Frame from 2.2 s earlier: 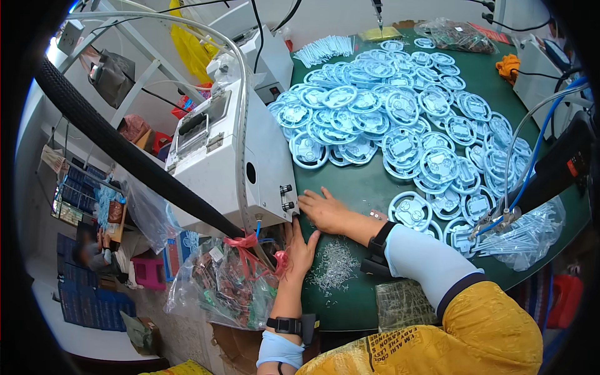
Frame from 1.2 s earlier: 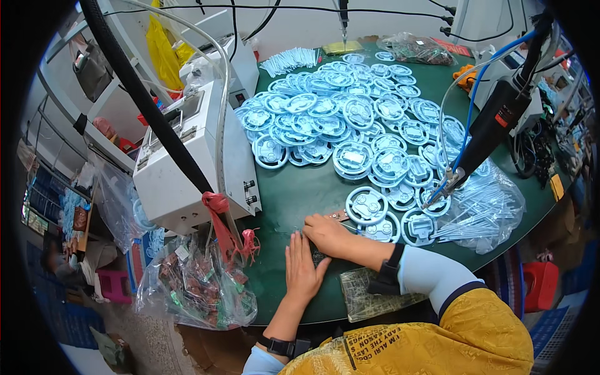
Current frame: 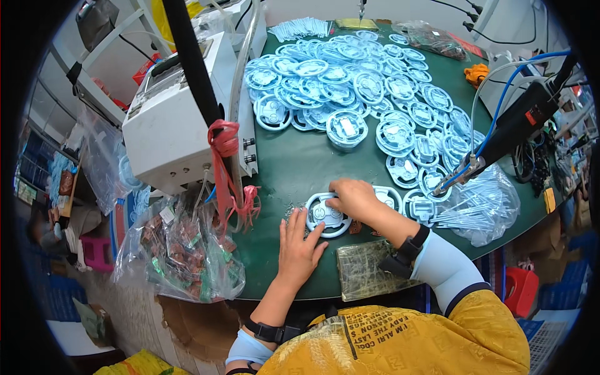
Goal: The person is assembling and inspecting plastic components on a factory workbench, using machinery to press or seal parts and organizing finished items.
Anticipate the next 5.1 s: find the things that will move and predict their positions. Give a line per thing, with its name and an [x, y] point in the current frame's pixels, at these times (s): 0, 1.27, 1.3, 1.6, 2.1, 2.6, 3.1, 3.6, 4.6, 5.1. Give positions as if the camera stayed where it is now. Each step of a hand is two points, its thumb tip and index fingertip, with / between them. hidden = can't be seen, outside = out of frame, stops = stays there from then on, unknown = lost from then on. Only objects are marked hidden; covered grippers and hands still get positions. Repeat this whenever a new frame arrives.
crumpled white tissue: hidden hidden hidden hidden [378, 161] [332, 191] [359, 193] [385, 196] [390, 209] [392, 215]
light blue plastic wheel: [328, 215] [386, 166] [382, 165] [376, 166] [405, 155] [399, 155] stops
light blue plastic wheel: [382, 205] [382, 205] [382, 205] [382, 205] [382, 205] [400, 206] [397, 207] [409, 189] stops
small brown circuit board: [349, 210] [349, 210] [349, 210] [349, 210] [349, 210] [349, 210] [354, 224] [364, 226] [380, 230] [390, 222]
small brown circuit board: [355, 227] [355, 227] [355, 227] [355, 227] [355, 227] [368, 226] [377, 226] [391, 207] hidden hidden
thin metal tool: [371, 186] [371, 186] [371, 186] [371, 186] [371, 186] [371, 186] [371, 186] [375, 225] [379, 219] [394, 214]
left hand: [324, 246]/[320, 224] [341, 247]/[333, 215] [343, 246]/[337, 216] [356, 225]/[348, 200] [368, 226]/[366, 214] [321, 218]/[314, 193] [347, 232]/[360, 210] [355, 221]/[358, 212] [315, 261]/[300, 224] [325, 263]/[309, 206]
right hand: [329, 202]/[334, 193] [396, 191]/[391, 179] [398, 188]/[394, 176] [379, 173]/[378, 157] [379, 166]/[384, 160] [337, 209]/[335, 202] [390, 224]/[395, 216] [395, 216]/[390, 204] [394, 223]/[391, 217] [398, 219]/[397, 211]

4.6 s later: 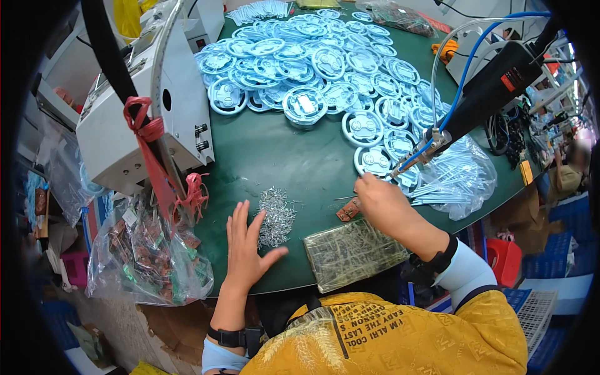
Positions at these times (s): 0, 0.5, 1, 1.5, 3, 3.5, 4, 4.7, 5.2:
crumpled white tissue: [358, 186] [361, 193] [300, 199] hidden [182, 200] [179, 226] [231, 237] [245, 226] [321, 130]
small brown circuit board: [349, 210] [359, 201] [368, 194] stops
thin metal tool: [346, 198] [362, 192] [377, 187] stops
clear plastic bag of circuit boards: [150, 255] [150, 255] [150, 255] [150, 255] [123, 247] [122, 249] [132, 251] [137, 251] [148, 257]
left hand: [284, 249]/[263, 211] [295, 250]/[271, 190] [293, 246]/[269, 205] [292, 225]/[266, 201] [146, 253]/[135, 237] [143, 252]/[132, 236] [163, 259]/[154, 243] [194, 265]/[181, 248] [283, 237]/[242, 205]
right hand: [364, 201]/[360, 195] [367, 197]/[366, 189] [298, 188]/[295, 185] [280, 193]/[277, 189] [203, 228]/[187, 210] [185, 271]/[170, 257] [243, 264]/[228, 254] [256, 238]/[248, 226] [326, 133]/[321, 131]

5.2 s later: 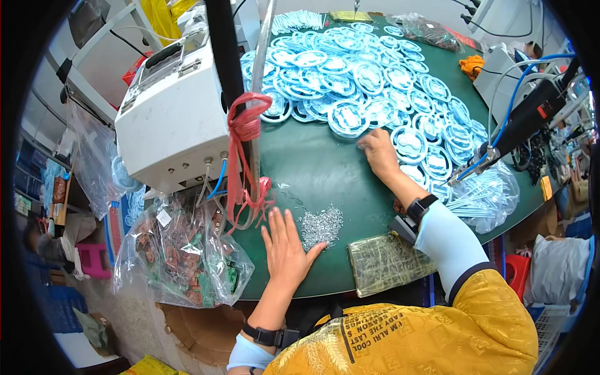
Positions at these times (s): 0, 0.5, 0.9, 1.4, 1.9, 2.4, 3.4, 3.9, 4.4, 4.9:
crumpled white tissue: [362, 143] [332, 219] [341, 196] [348, 191] [341, 199] [361, 209] [321, 212] [368, 203] [360, 225] [364, 224]
pile of small silver screws: [321, 227] [334, 235] [331, 237] [331, 237] [331, 237] [331, 237] [331, 237] [331, 237] [338, 233] [340, 233]
left hand: [322, 245]/[285, 211] [338, 264]/[324, 225] [320, 226]/[320, 209] [310, 224]/[311, 212] [325, 216]/[322, 207] [314, 243]/[309, 217] [314, 262]/[309, 238] [309, 243]/[303, 221] [337, 254]/[338, 244] [338, 246]/[338, 238]
right hand: [366, 146]/[361, 144] [337, 223]/[332, 220] [346, 197]/[339, 191] [352, 192]/[346, 187] [340, 194]/[334, 190] [366, 210]/[364, 206] [328, 211]/[321, 206] [379, 196]/[374, 191] [367, 223]/[363, 217] [368, 224]/[363, 217]

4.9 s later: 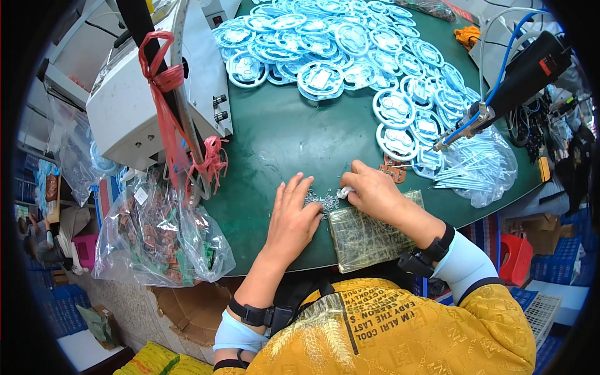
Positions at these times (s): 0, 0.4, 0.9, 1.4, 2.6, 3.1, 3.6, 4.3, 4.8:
pile of small silver screws: [321, 202] [323, 201] [304, 204] stops
left hand: [318, 216]/[318, 207] [319, 213]/[317, 209] [292, 230]/[288, 228] [301, 233]/[303, 226] [317, 218]/[318, 212] [321, 216]/[316, 214] [302, 209]/[297, 210] [317, 208]/[320, 206] [321, 203]/[322, 209]
right hand: [352, 192]/[346, 184] [356, 187]/[349, 173] [330, 218]/[333, 215] [335, 211]/[336, 206] [339, 207]/[338, 204] [350, 196]/[346, 190] [343, 193]/[339, 190] [331, 196]/[327, 193] [325, 195]/[326, 187]

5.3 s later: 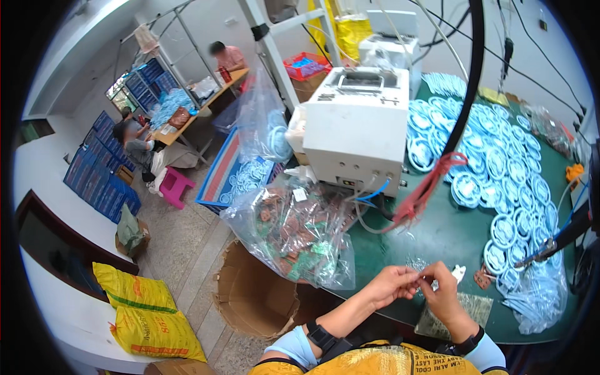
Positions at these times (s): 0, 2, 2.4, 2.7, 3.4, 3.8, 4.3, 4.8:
crumpled white tissue: [457, 274] [457, 274] [457, 274] [457, 274] [457, 274] [455, 275] [451, 265] [427, 260]

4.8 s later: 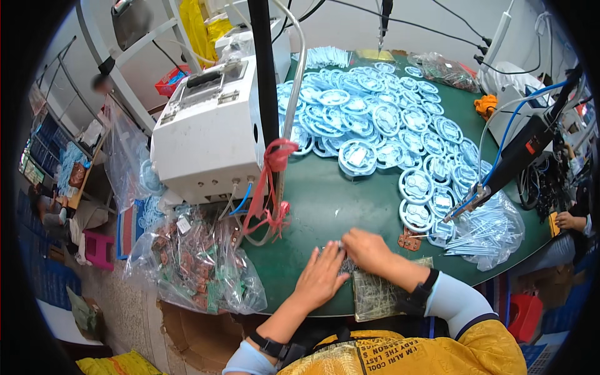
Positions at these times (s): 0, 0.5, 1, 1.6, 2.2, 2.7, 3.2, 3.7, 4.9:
crumpled white tissue: [338, 245] [384, 226] [342, 182] [370, 241] [364, 248] [377, 239] [369, 247] [300, 261] [347, 254]
left hand: [346, 275]/[339, 250] [307, 278]/[310, 268] [315, 269]/[315, 254] [329, 268]/[331, 248] [317, 259]/[331, 251] [289, 293]/[291, 280] [310, 292]/[312, 283] [294, 268]/[294, 260] [339, 260]/[339, 252]
right hand: [347, 247]/[348, 242] [384, 238]/[386, 234] [345, 185]/[347, 183] [374, 237]/[376, 232] [369, 242]/[368, 237] [380, 239]/[384, 231] [373, 244]/[369, 242] [342, 245]/[341, 237] [360, 245]/[355, 233]

